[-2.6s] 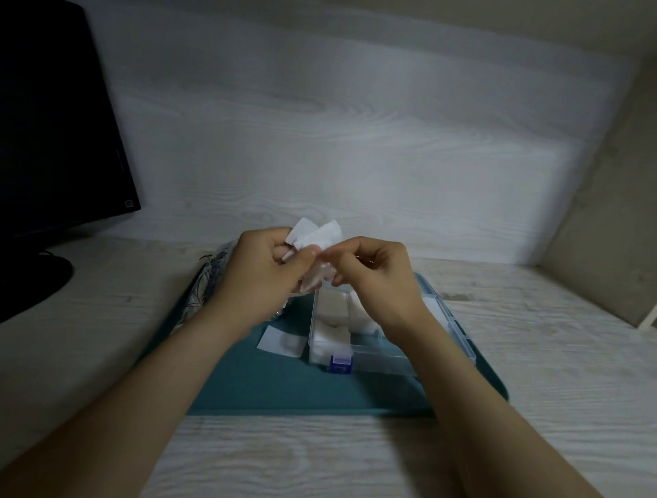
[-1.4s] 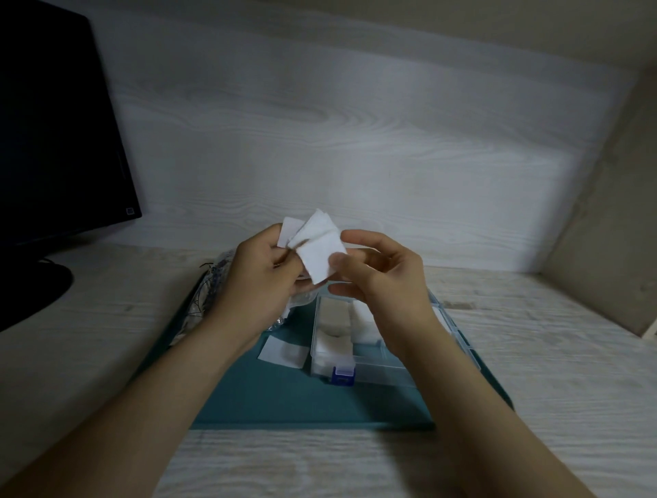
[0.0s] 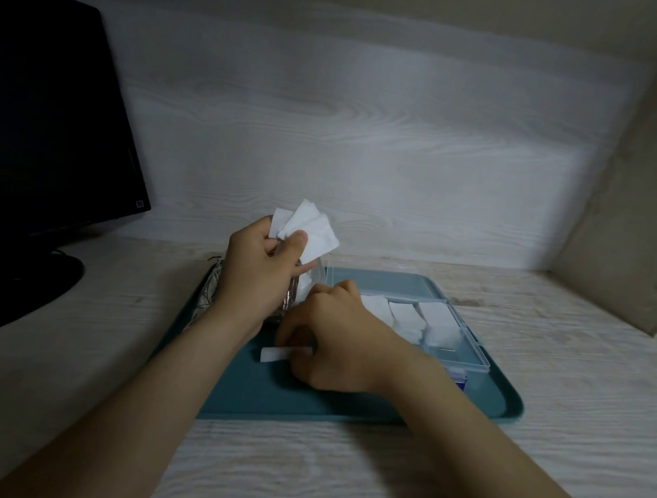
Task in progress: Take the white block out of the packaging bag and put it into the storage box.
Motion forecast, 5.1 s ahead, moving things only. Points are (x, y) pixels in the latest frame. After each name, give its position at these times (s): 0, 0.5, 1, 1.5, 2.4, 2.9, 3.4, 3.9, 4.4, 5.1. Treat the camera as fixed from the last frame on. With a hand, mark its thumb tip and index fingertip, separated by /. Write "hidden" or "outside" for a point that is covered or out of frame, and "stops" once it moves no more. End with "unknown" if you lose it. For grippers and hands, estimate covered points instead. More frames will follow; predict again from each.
stack of white square pads: (307, 230) (317, 226) (324, 231) (330, 242) (328, 246) (316, 234) (336, 252) (335, 250) (324, 240) (334, 247)
single white square pad: (285, 353) (337, 253) (338, 254) (339, 259) (334, 260) (338, 271) (337, 258) hidden hidden hidden
left hand: (299, 236)/(304, 231) (314, 244)/(323, 230) (309, 247)/(328, 231) (313, 240)/(335, 230) (315, 237)/(315, 238) (301, 232)/(321, 223) (316, 242)/(338, 235) (324, 246)/(333, 242) (311, 231)/(330, 229) (311, 239)/(335, 233)
right hand: (296, 354)/(278, 349) (344, 255)/(337, 248) (352, 246)/(351, 238) (350, 248)/(355, 235) (340, 250)/(352, 239) (348, 268)/(349, 259) (338, 251)/(350, 234) (352, 257)/(349, 235) (336, 259)/(331, 246) (343, 250)/(351, 250)

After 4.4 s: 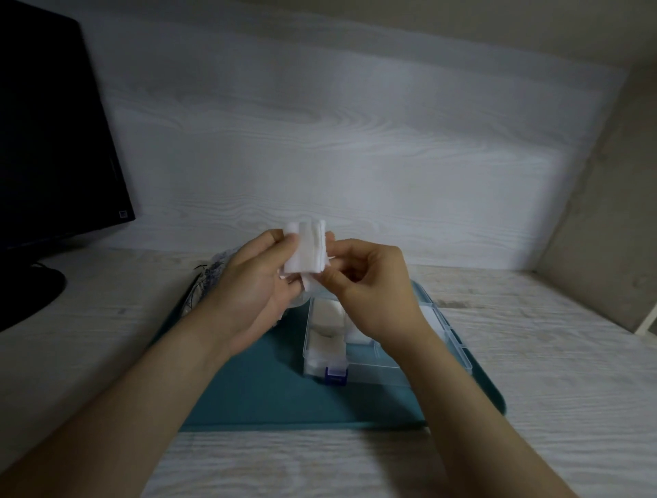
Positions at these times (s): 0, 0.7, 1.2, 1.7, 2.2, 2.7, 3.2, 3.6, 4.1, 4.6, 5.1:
stack of white square pads: (306, 247) (317, 254) (319, 250) (329, 253) (326, 249) (314, 252) (311, 251) (349, 285) (329, 330) (324, 342) (318, 345)
printed foil packaging bag: (212, 280) (212, 280) (212, 280) (212, 280) (212, 280) (212, 280) (212, 280) (212, 280) (212, 280) (212, 280) (237, 296)
left hand: (293, 239)/(312, 235) (294, 246)/(318, 240) (297, 242)/(310, 245) (296, 252)/(308, 249) (303, 250)/(310, 251) (301, 249)/(326, 237) (311, 259)/(328, 249) (298, 285)/(321, 289) (295, 318)/(315, 317) (297, 321)/(312, 338) (296, 279)/(274, 243)
right hand: (319, 266)/(313, 253) (325, 256)/(333, 257) (332, 247)/(335, 241) (341, 249)/(336, 245) (337, 249)/(339, 239) (329, 250)/(327, 230) (315, 253)/(307, 232) (356, 270)/(355, 264) (321, 326)/(339, 305) (317, 339)/(338, 332) (321, 319)/(317, 326)

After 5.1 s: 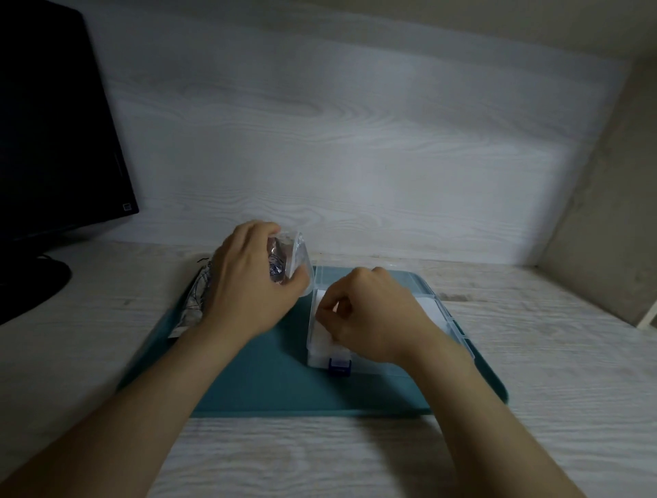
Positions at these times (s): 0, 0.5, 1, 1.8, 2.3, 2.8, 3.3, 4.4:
stack of white square pads: hidden hidden hidden hidden hidden hidden (277, 267) (324, 259)
printed foil packaging bag: (243, 280) (225, 279) (226, 282) (223, 286) (221, 286) (222, 285) (223, 286) (235, 284)
left hand: (300, 270)/(278, 235) (264, 256)/(258, 245) (248, 244)/(248, 256) (239, 249)/(242, 263) (241, 245)/(245, 256) (241, 244)/(244, 253) (247, 245)/(250, 253) (286, 239)/(293, 222)
right hand: (324, 310)/(320, 317) (301, 266)/(298, 271) (287, 261)/(290, 255) (288, 258)/(287, 245) (277, 263)/(292, 270) (267, 261)/(273, 270) (263, 280)/(253, 280) (329, 251)/(332, 253)

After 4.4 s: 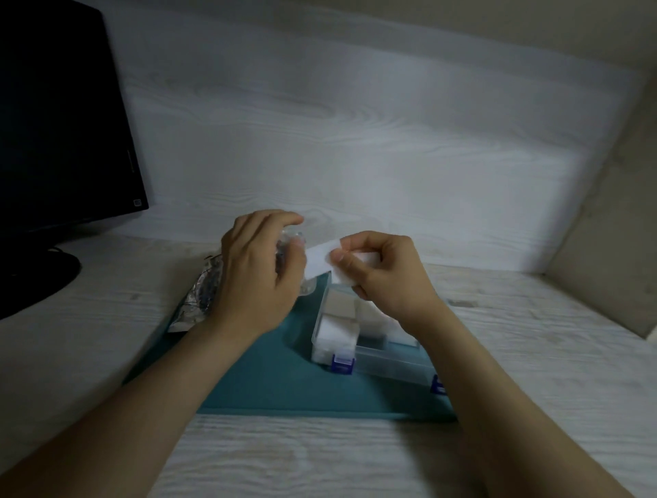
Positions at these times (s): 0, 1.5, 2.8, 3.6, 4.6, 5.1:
stack of white square pads: (331, 260) (346, 265) (340, 265) (311, 245) (337, 258) (316, 249)
printed foil packaging bag: (243, 281) (225, 277) stops
left hand: (294, 239)/(300, 222) (320, 256)/(336, 259) (323, 270)/(337, 247) (296, 253)/(308, 237) (325, 263)/(335, 244) (299, 253)/(308, 243)
right hand: (335, 252)/(338, 254) (335, 266)/(351, 261) (338, 267)/(353, 259) (373, 235)/(360, 229) (340, 250)/(352, 248) (377, 233)/(359, 229)

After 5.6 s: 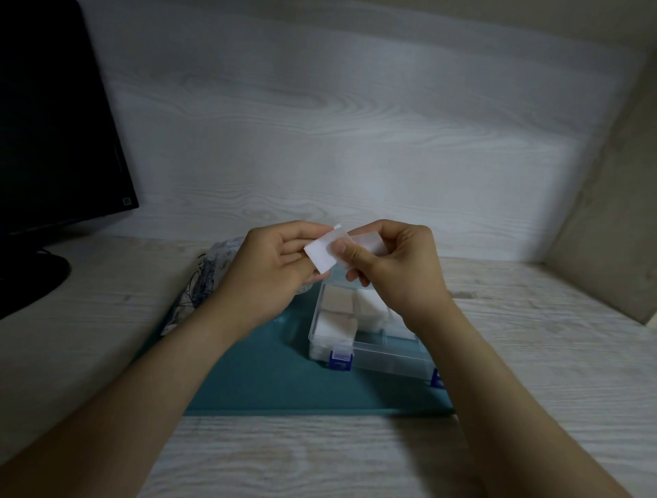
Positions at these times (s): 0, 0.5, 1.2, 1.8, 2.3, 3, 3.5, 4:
stack of white square pads: (334, 249) (328, 242) (334, 244) (333, 243) (337, 247) (332, 246) (353, 260) (339, 298)
left hand: (327, 257)/(334, 234) (309, 252)/(313, 227) (317, 250)/(326, 229) (313, 253)/(320, 229) (316, 252)/(325, 233) (321, 251)/(328, 228) (316, 260)/(329, 241) (331, 310)/(335, 296)
right hand: (339, 244)/(348, 245) (354, 233)/(346, 233) (340, 240)/(348, 239) (346, 238)/(351, 233) (340, 239)/(349, 239) (342, 230)/(347, 221) (375, 245)/(358, 241) (346, 270)/(341, 273)

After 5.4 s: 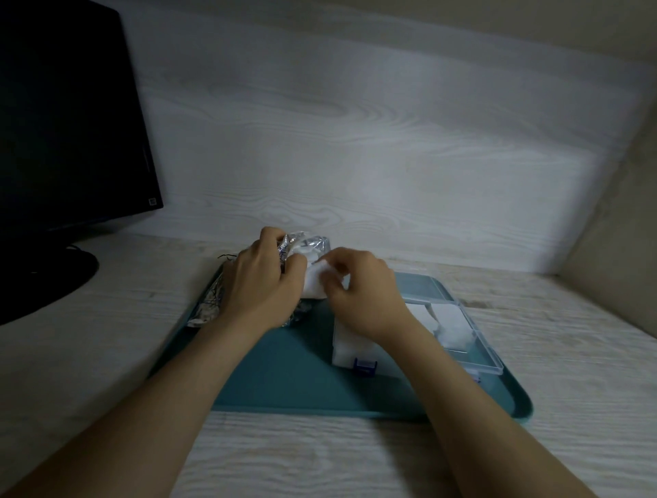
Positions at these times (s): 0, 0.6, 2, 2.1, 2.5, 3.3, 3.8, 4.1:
stack of white square pads: (318, 279) (352, 250) (346, 254) (355, 256) (354, 319) (354, 336) (354, 330) (354, 330)
left hand: (292, 256)/(285, 245) (316, 234)/(324, 232) (339, 248)/(355, 253) (341, 249)/(351, 259) (340, 281)/(351, 289) (337, 304)/(346, 330) (328, 263)/(284, 222) (289, 245)/(281, 272)
right hand: (330, 275)/(318, 271) (369, 247)/(370, 233) (366, 243)/(364, 225) (375, 245)/(367, 238) (368, 305)/(366, 305) (360, 323)/(367, 326) (352, 276)/(341, 270) (339, 266)/(335, 246)

